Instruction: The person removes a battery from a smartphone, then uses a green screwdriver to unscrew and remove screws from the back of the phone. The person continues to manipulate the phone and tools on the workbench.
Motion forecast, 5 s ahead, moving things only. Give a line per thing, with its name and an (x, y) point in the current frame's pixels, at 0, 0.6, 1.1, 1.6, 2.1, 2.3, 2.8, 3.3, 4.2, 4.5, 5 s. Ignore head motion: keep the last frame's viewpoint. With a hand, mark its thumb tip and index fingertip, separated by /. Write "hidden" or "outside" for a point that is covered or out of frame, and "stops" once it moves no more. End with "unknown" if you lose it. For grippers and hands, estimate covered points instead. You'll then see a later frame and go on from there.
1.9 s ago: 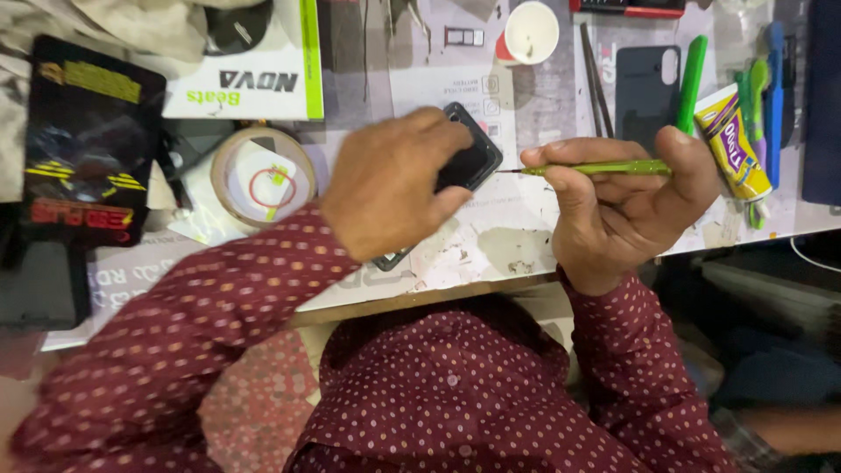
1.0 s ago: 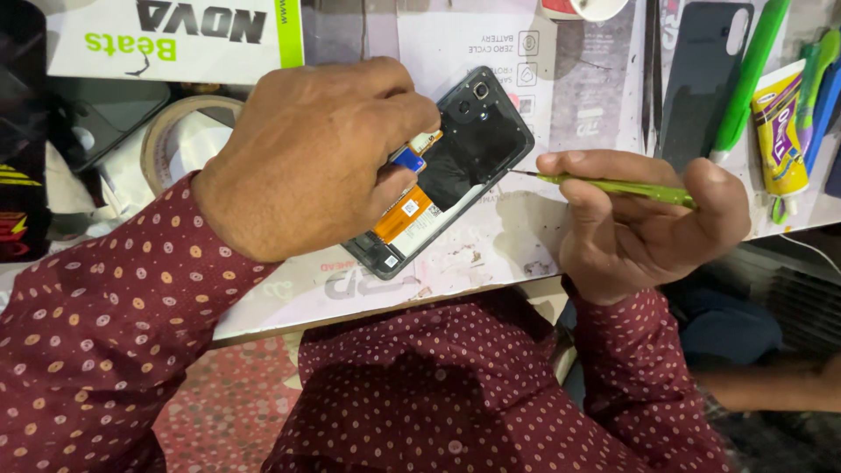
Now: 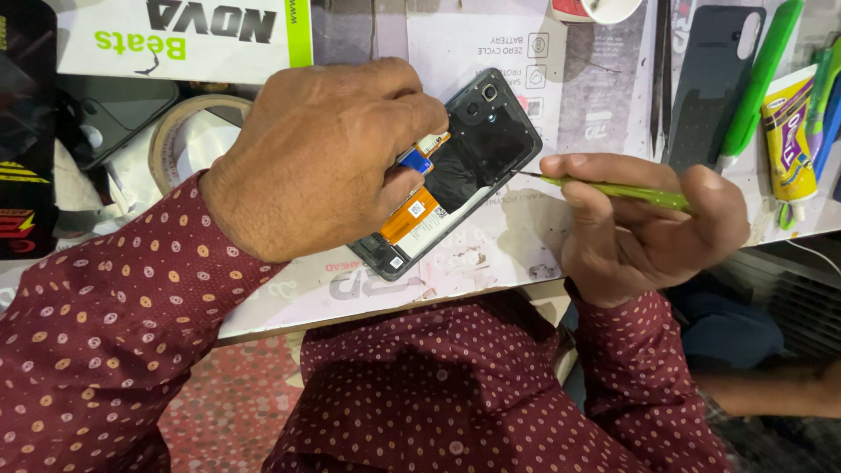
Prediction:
black smartphone with open back: (447, 175) (479, 135) (475, 123) (462, 163) (468, 193) (469, 203) (472, 183) (469, 187) (466, 194) (469, 185) (476, 179)
green screwdriver: (610, 189) (692, 182) (667, 192) (692, 189) (716, 197) (720, 197) (726, 189) (733, 196) (740, 216) (717, 204) (675, 170)
left hand: (417, 169)/(433, 126) (467, 222)/(438, 74) (458, 199)/(428, 44) (445, 190)/(415, 148) (454, 228)/(430, 183) (451, 240)/(426, 188) (447, 232)/(423, 174) (448, 232)/(427, 174) (444, 229)/(430, 185) (458, 218)/(440, 177) (461, 240)/(468, 116)
right hand: (581, 187)/(711, 173) (660, 172)/(809, 175) (619, 208)/(637, 159) (636, 185)/(816, 181) (689, 178)/(834, 192) (684, 183)/(832, 191) (693, 174)/(826, 184) (694, 179)/(828, 189) (698, 202)/outside (651, 185)/outside (611, 163)/(785, 143)

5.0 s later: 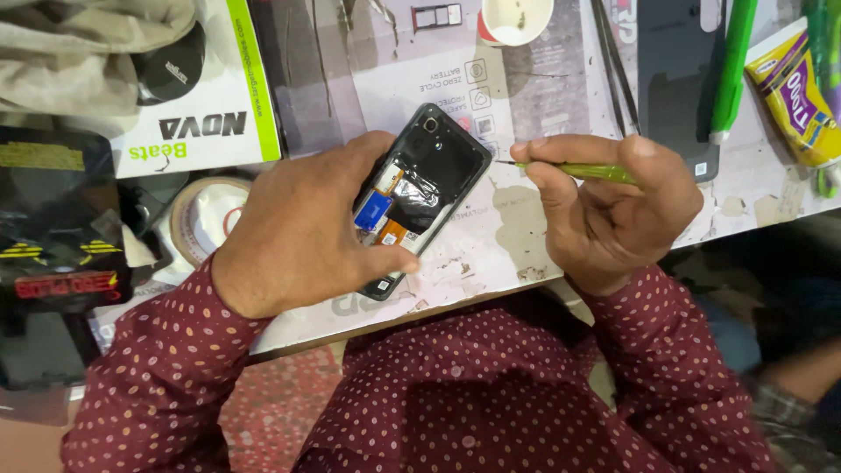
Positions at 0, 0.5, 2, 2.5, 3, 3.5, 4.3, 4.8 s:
black smartphone with open back: (414, 201) (415, 200) (397, 211) (398, 209) (397, 209) (401, 211) stops
green screwdriver: (576, 169) (559, 171) (516, 173) (518, 169) (521, 170) (521, 171) (513, 171) (529, 167)
left hand: (410, 256)/(396, 149) (410, 228)/(389, 142) (402, 228)/(376, 150) (399, 228)/(402, 143) (398, 224)/(403, 147) stops
right hand: (537, 168)/(641, 133) (526, 169)/(611, 137) (508, 176)/(529, 138) (502, 173)/(516, 138) (508, 159)/(511, 124) (507, 158)/(511, 116) (501, 166)/(500, 130) (506, 160)/(534, 110)

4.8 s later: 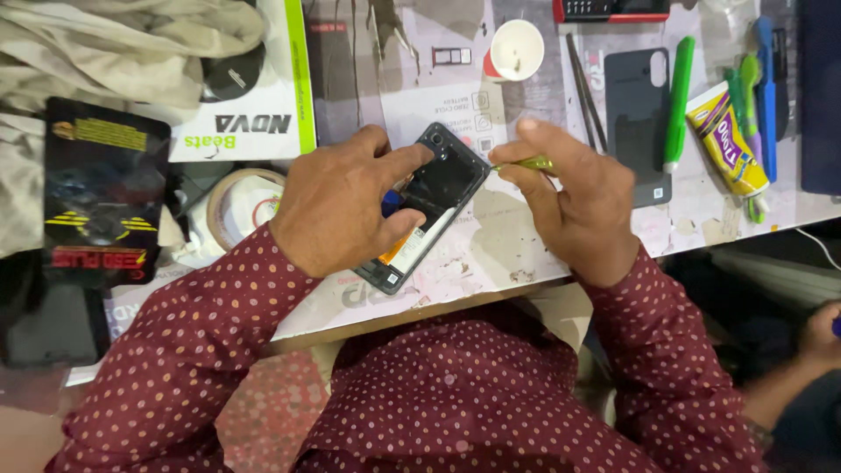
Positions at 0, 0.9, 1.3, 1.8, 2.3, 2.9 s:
green screwdriver: (532, 163) (625, 17) (577, 20) (642, 40) (660, 89) (669, 121)
left hand: (416, 223)/(425, 156) (505, 83)/(508, 26) (505, 87)/(505, 28) (517, 84)/(510, 34) (526, 99)/(516, 101) (526, 129)/(512, 130)
right hand: (513, 162)/(537, 114) (593, 10)/outside outside (619, 27)/outside (631, 73)/(760, 10) (651, 111)/(773, 73)

